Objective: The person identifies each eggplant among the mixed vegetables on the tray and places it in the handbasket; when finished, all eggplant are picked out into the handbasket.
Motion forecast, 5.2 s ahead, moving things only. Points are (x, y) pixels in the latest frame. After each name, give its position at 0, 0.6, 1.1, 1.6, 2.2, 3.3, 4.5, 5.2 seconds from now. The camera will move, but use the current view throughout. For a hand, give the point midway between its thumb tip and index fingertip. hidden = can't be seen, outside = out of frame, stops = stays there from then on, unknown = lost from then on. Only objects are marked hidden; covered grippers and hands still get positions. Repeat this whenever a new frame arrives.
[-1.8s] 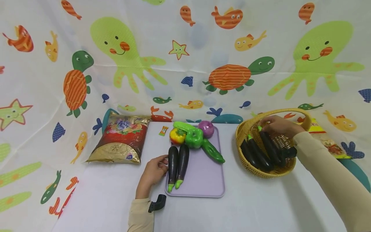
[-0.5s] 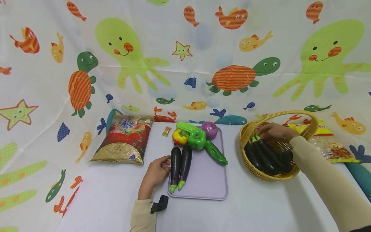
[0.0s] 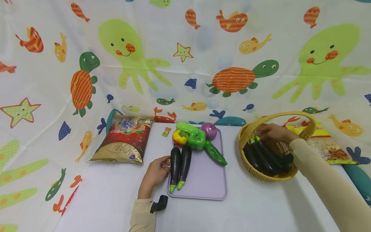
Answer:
dark purple eggplant with green stem: (185, 166) (185, 166) (185, 166) (185, 166) (186, 165) (193, 168) (204, 176) (208, 177)
right hand: (257, 137) (260, 146) (209, 181) (175, 191) (175, 190) (189, 188) (218, 178) (224, 173)

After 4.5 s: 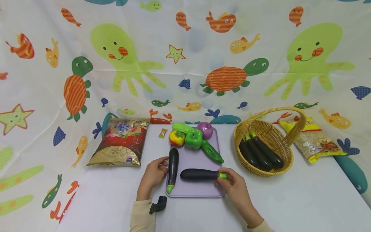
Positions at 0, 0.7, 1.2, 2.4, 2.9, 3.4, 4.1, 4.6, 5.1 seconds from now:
dark purple eggplant with green stem: (201, 175) (205, 175) (206, 177) (273, 163) (265, 148) (268, 149) (265, 148) (260, 148) (262, 148)
right hand: (215, 176) (220, 171) (223, 170) (282, 139) (267, 125) (257, 128) (253, 132) (251, 131) (254, 133)

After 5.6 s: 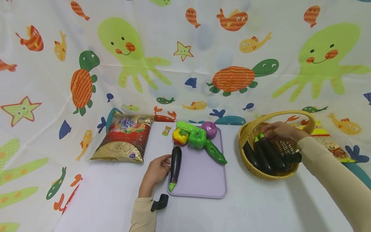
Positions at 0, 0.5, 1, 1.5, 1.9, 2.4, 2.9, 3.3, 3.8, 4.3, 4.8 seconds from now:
dark purple eggplant with green stem: (176, 167) (176, 167) (176, 167) (176, 167) (176, 167) (175, 165) (180, 164) (185, 167) (193, 170) (196, 170) (201, 169)
right hand: (261, 134) (267, 131) (247, 158) (182, 185) (166, 190) (165, 190) (173, 185) (186, 183) (203, 177) (208, 172) (214, 165)

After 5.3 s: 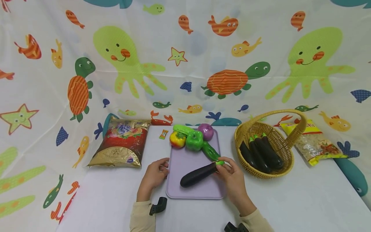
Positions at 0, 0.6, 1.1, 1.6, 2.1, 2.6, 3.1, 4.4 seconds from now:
dark purple eggplant with green stem: (199, 175) (214, 178) (267, 165) (263, 151) (259, 151) (258, 152) (257, 154) (258, 155)
right hand: (215, 164) (232, 161) (275, 140) (262, 128) (250, 131) stops

